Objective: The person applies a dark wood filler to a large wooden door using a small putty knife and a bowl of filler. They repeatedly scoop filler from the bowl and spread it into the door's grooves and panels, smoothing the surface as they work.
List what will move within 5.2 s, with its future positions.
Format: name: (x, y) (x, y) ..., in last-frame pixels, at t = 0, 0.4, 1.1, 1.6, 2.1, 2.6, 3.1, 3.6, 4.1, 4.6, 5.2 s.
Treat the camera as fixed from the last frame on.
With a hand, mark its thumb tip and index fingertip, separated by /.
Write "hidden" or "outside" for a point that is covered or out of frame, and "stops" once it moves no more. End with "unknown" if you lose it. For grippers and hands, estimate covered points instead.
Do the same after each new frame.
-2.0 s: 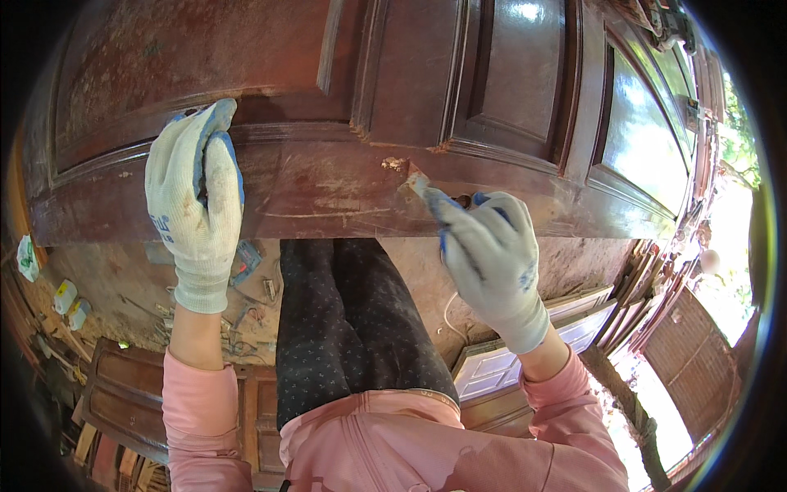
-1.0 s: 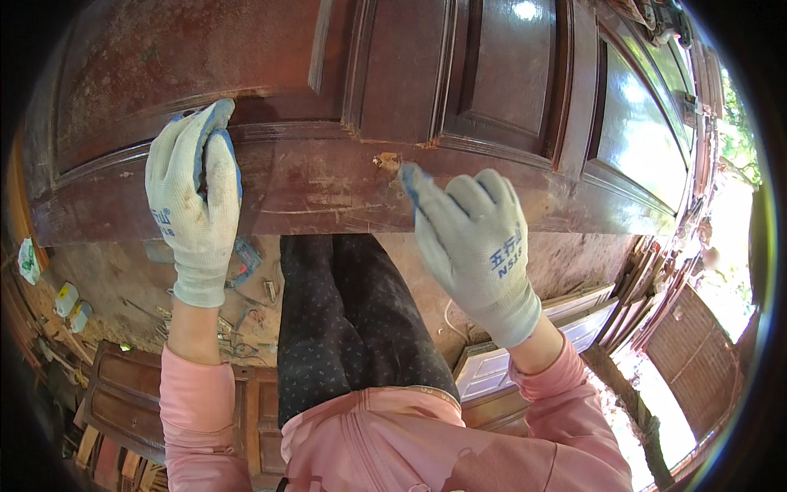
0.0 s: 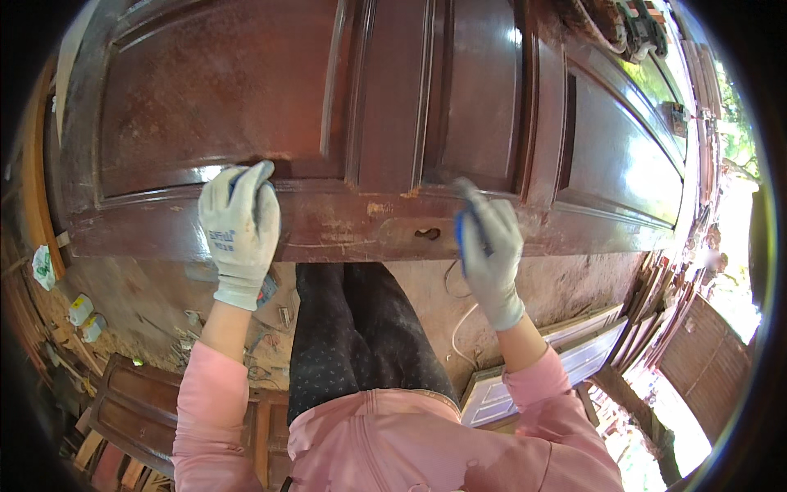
small putty knife: (460, 184) (479, 165) (461, 162) (623, 45) (595, 19) outside outside outside outside outside (575, 44)
round bowl of dark wood filler: (593, 17) (593, 17) (593, 17) (593, 17) (579, 2) outside outside outside stops
left hand: (263, 188)/(264, 166) (269, 192)/(267, 170) (272, 197)/(267, 183) (376, 35)/(376, 25) outside outside outside outside outside outside outside
right hand: (466, 218)/(455, 185) (478, 189)/(486, 157) (460, 187)/(468, 156) (627, 55)/(627, 47) (598, 24)/(595, 22) outside outside outside outside outside (591, 62)/(574, 42)

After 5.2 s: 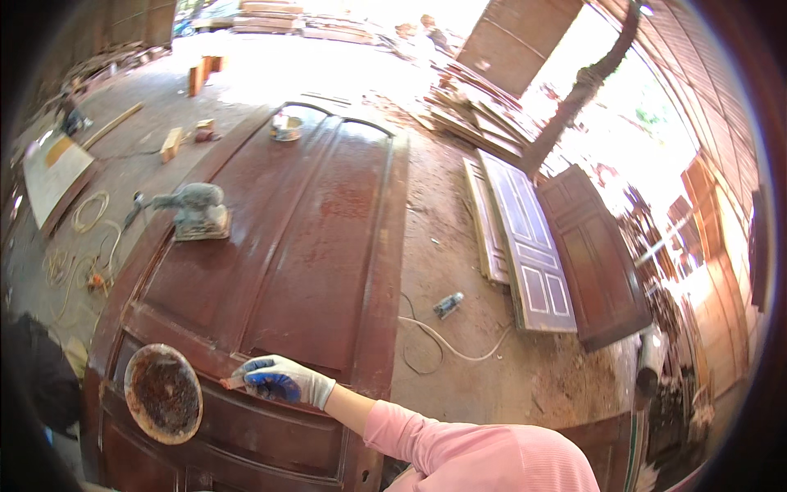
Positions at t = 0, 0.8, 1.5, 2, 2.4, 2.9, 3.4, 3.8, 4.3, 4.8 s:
small putty knife: (235, 381) (280, 369) (256, 357) (250, 345) (255, 342) (235, 353) (232, 352) (230, 354) (226, 354) (222, 348)
left hand: (189, 483)/(177, 485) outside outside outside outside stops
right hand: (246, 374)/(232, 374) (295, 369)/(277, 364) (272, 347)/(261, 353) (252, 338)/(247, 345) (263, 332)/(256, 337) (244, 352)/(237, 344) (243, 358)/(238, 353) (239, 359)/(237, 355) (236, 357)/(231, 352) (233, 353)/(229, 349)

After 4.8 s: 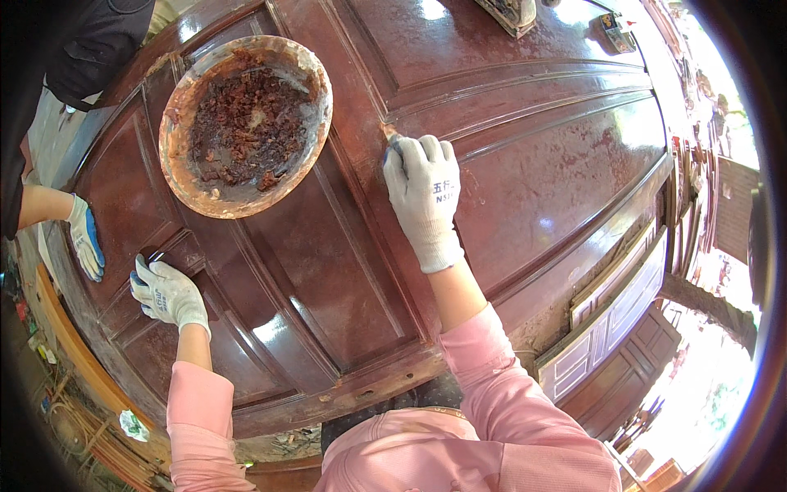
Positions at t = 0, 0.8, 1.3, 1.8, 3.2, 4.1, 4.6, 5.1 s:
small putty knife: (390, 133) (398, 161) (405, 155) (401, 159) (405, 163) (404, 154) (414, 157) (406, 159)
right hand: (396, 153)/(398, 144) (404, 181)/(405, 171) (420, 166)/(418, 156) (413, 176)/(414, 165) (413, 183)/(411, 168) (422, 167)/(422, 156) (428, 173)/(427, 164) (418, 177)/(418, 167)

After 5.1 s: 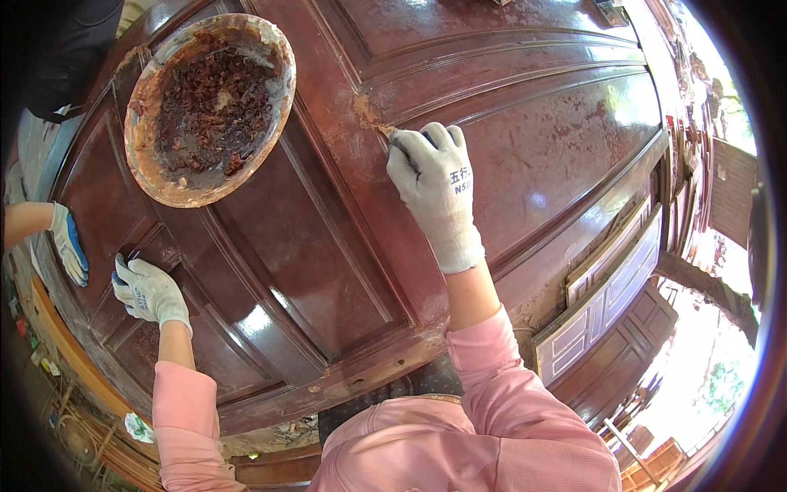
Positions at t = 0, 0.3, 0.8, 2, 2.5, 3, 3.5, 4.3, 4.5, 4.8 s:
small putty knife: (386, 132) (392, 127) (408, 137) (375, 92) (371, 88) stops
right hand: (400, 150)/(399, 139) (406, 146)/(404, 131) (425, 140)/(423, 131) (394, 108)/(391, 91) (400, 99)/(387, 82) (409, 95)/(386, 78) (407, 97)/(388, 78) (400, 97)/(389, 83) (400, 90)/(387, 75) (399, 88)/(386, 76)

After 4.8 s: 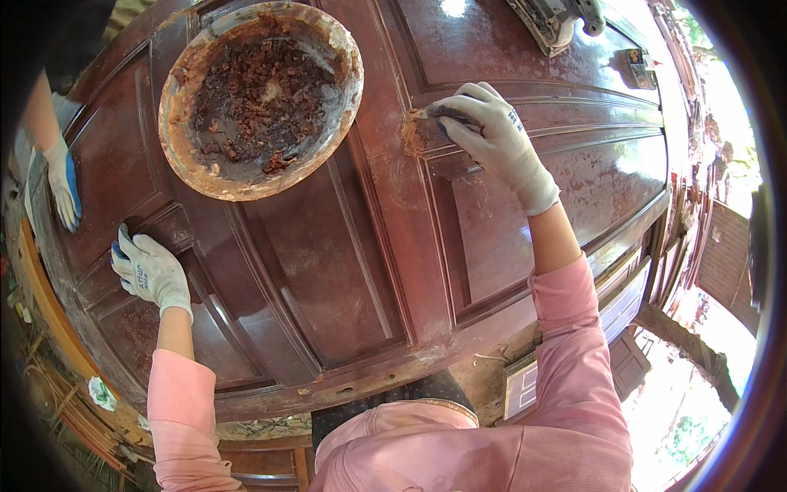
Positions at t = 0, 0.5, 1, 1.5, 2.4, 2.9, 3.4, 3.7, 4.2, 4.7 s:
small putty knife: (422, 113) (422, 112) (422, 114) (419, 116) (420, 121) (416, 120) (427, 120) (427, 122) (427, 120) (443, 118)
right hand: (445, 122)/(436, 107) (446, 123)/(438, 106) (436, 132)/(434, 116) (431, 135)/(430, 121) (434, 133)/(435, 130) (427, 136)/(433, 134) (436, 137)/(433, 109) (437, 143)/(434, 115) (448, 147)/(435, 117) (457, 135)/(452, 117)

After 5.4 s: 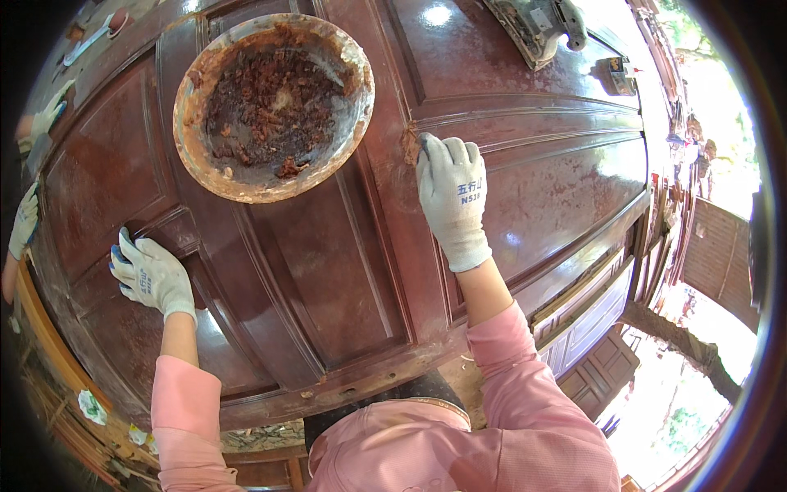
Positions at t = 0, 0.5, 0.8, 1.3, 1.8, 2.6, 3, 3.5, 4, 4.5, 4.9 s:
small putty knife: (418, 135) (428, 134) (417, 135) (433, 131) (433, 124) (424, 117) (422, 111) (421, 111) (421, 110) (419, 112) (417, 122)
right hand: (424, 157)/(427, 136) (430, 152)/(434, 133) (427, 155)/(429, 137) (441, 146)/(443, 129) (445, 135)/(444, 123) (439, 114)/(437, 106) (439, 108)/(435, 102) (439, 105)/(434, 98) (436, 104)/(432, 98) (438, 107)/(429, 102) (434, 119)/(425, 112)

